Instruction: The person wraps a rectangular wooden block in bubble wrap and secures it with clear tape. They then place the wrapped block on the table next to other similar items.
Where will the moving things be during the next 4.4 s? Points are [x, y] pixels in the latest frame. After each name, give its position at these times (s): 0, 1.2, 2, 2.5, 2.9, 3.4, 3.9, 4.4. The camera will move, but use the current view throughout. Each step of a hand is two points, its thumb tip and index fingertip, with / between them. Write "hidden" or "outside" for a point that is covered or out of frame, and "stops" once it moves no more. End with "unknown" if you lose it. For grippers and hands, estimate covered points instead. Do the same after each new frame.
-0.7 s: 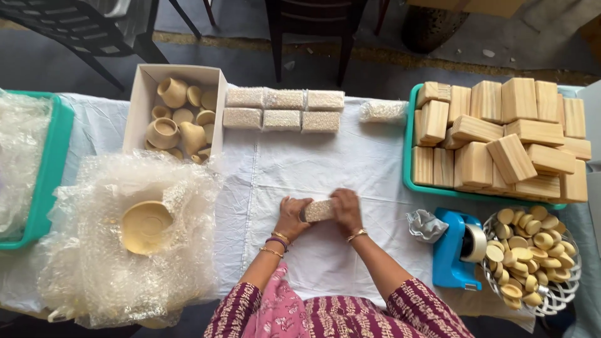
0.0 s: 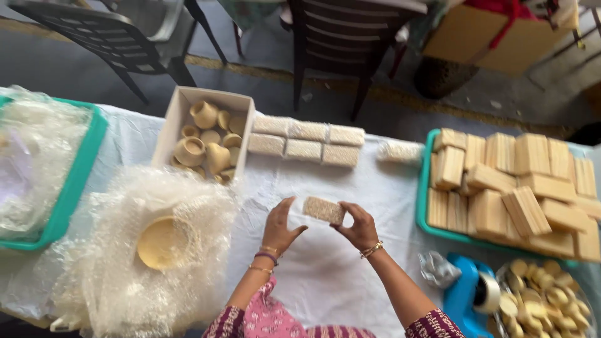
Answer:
bubble-wrapped wooden block: [323, 210] [264, 140] stops
bare rectangular wooden block: [526, 211] [526, 211] [526, 211] [526, 211] [526, 211] [526, 210] [412, 214] [339, 244]
crumpled grey cloth: [438, 269] [438, 269] [438, 269] [438, 269] [438, 269] [469, 251] [431, 237] [358, 261]
left hand: [307, 227]/[293, 197] [294, 236]/[280, 207] [226, 264]/[221, 255] [299, 289]/[299, 272] [278, 335]/[278, 333] [289, 305]/[296, 294] outside [329, 269]/[321, 237]
right hand: [331, 227]/[338, 203] [273, 158]/[275, 126] [345, 321]/[343, 295] outside [401, 324]/[406, 310] [497, 230]/[512, 234] [424, 241]/[433, 218] [363, 284]/[365, 261]

